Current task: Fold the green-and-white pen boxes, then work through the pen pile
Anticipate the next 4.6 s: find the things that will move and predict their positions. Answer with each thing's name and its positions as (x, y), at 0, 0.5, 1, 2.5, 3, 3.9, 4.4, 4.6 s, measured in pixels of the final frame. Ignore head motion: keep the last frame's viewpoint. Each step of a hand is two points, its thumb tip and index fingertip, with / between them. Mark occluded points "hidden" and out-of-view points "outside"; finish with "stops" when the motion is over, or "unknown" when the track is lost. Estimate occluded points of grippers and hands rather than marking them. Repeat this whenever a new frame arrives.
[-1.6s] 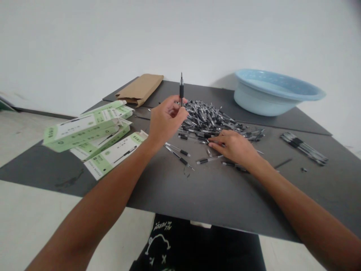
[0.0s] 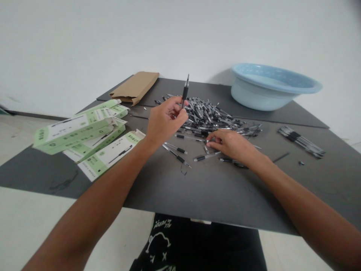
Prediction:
clear gel pen with black grip: (184, 96) (187, 98) (188, 98) (213, 138) (217, 149) (219, 149) stops
silver cone pen tip: (207, 142) (206, 141) (209, 137) (256, 121) (256, 137) (253, 136) (248, 139) (246, 141)
left hand: (184, 113)/(188, 106) (184, 114)/(189, 107) (187, 114)/(191, 107) (207, 146)/(211, 147) (212, 152)/(218, 152) (213, 153)/(220, 154) stops
right hand: (208, 144)/(207, 141) (209, 144)/(207, 142) (213, 140)/(209, 134) (259, 122)/(255, 121) (256, 142)/(259, 132) (253, 138)/(258, 130) (243, 143)/(248, 135) (237, 148)/(244, 141)

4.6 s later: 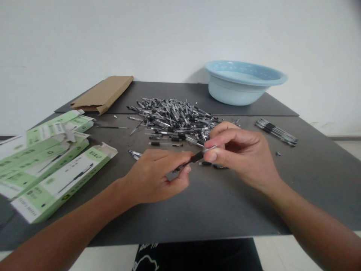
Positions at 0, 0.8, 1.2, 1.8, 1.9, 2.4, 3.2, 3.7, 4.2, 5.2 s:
clear gel pen with black grip: (191, 160) (199, 164) (202, 164) (205, 165) (204, 164) (202, 160) (195, 154) (168, 139) (156, 128) (195, 166)
silver cone pen tip: (208, 149) (203, 145) (207, 143) (210, 144) (209, 141) (205, 138) (193, 133) (171, 117) (159, 104) (210, 160)
left hand: (184, 165)/(191, 166) (195, 183)/(202, 186) (201, 181)/(208, 185) (209, 183)/(212, 190) (209, 181)/(212, 186) (207, 177)/(209, 182) (202, 165)/(203, 170) (172, 130)/(168, 154) (158, 113)/(165, 135) (201, 171)/(200, 173)
right hand: (198, 159)/(207, 149) (216, 143)/(185, 138) (223, 143)/(195, 133) (216, 139)/(184, 148) (213, 140)/(186, 144) (208, 141)/(192, 141) (233, 137)/(234, 136) (244, 141)/(245, 140) (266, 141)/(264, 139) (242, 136)/(240, 134)

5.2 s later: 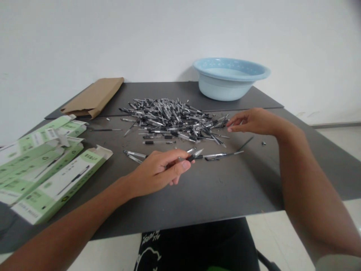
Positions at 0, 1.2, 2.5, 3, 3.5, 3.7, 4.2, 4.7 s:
clear gel pen with black grip: (185, 160) (85, 93) (83, 95) (81, 93) (120, 115) (142, 125) (149, 134) (137, 121)
silver cone pen tip: (198, 153) (84, 87) (79, 85) (78, 85) (122, 101) (148, 113) (160, 124) (141, 107)
left hand: (189, 163)/(190, 166) (80, 96)/(101, 113) (87, 93)/(98, 112) (85, 93)/(99, 112) (132, 111)/(124, 129) (156, 130)/(151, 138) (164, 142)/(162, 146) (153, 123)/(154, 126)
right hand: (230, 130)/(228, 128) (182, 134)/(181, 131) (157, 129)/(159, 129) (154, 128)/(156, 129) (164, 128)/(164, 128) (172, 137)/(173, 138) (174, 138)/(173, 138) (205, 137)/(206, 135)

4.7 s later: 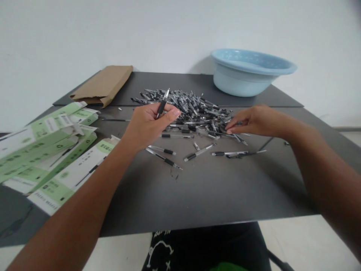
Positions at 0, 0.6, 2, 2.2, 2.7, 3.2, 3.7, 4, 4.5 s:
clear gel pen with black grip: (161, 110) (153, 107) (173, 128) (173, 130) (166, 134) (167, 134) (198, 144) (199, 144) (200, 149)
silver cone pen tip: (166, 94) (157, 90) (184, 119) (184, 124) (177, 129) (177, 129) (209, 142) (209, 141) (212, 146)
clear pen cap with black clip: hidden hidden hidden hidden (216, 131) (216, 133) (223, 135) (226, 138) (230, 141)
left hand: (179, 113)/(177, 117) (174, 107)/(171, 112) (189, 136)/(183, 138) (183, 140)/(179, 139) (173, 142)/(171, 141) (177, 144)/(173, 141) (198, 144)/(188, 158) (197, 147)/(193, 156) (198, 151)/(198, 156)
right hand: (228, 132)/(227, 130) (221, 129)/(215, 126) (215, 129)/(212, 128) (214, 130)/(212, 129) (218, 130)/(215, 128) (219, 134)/(213, 130) (228, 140)/(220, 134) (232, 145)/(224, 137) (232, 148)/(226, 141)

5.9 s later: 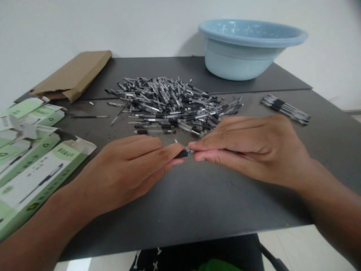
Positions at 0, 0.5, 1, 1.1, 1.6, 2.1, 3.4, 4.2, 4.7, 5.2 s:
clear gel pen with black grip: (181, 154) (181, 155) (184, 157) (187, 162) (275, 80) (277, 111) (275, 112) (275, 112) hidden hidden
clear pen cap with black clip: (193, 151) (191, 152) (205, 151) (205, 157) (268, 71) hidden hidden hidden hidden hidden
left hand: (177, 164)/(186, 155) (176, 166)/(186, 157) (177, 168)/(182, 165) (178, 170)/(180, 172) (161, 144)/(171, 143) (158, 138)/(167, 143) (172, 140)/(167, 144) (163, 131)/(158, 139) (142, 122)/(144, 117) (145, 127)/(148, 124)
right hand: (202, 162)/(190, 158) (200, 162)/(186, 158) (189, 180)/(175, 155) (185, 186)/(173, 167) (265, 84)/(267, 87) (267, 116)/(267, 111) (279, 117)/(276, 113) (275, 116)/(279, 114) (244, 98)/(253, 100) (228, 109)/(235, 111)

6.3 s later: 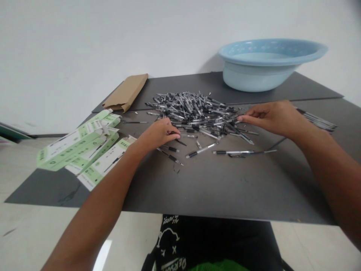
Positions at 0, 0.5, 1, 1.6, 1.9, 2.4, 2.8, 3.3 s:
clear empty pen barrel with black grip: (180, 135) (169, 120) (147, 96) (138, 89) (137, 90) (144, 94) (173, 105) (188, 139)
thin black ink refill: hidden hidden hidden hidden hidden (235, 129) (236, 106) (268, 98)
left hand: (179, 136)/(179, 135) (167, 120)/(168, 120) (143, 101)/(146, 101) (135, 97)/(140, 98) (135, 97)/(140, 100) (142, 99)/(145, 101) (168, 110)/(169, 109) (191, 139)/(192, 139)
right hand: (239, 120)/(245, 122) (238, 120)/(244, 120) (204, 124)/(203, 121) (224, 119)/(226, 118) (232, 124)/(237, 125) (230, 127)/(236, 128) (234, 100)/(240, 102) (278, 86)/(280, 93)

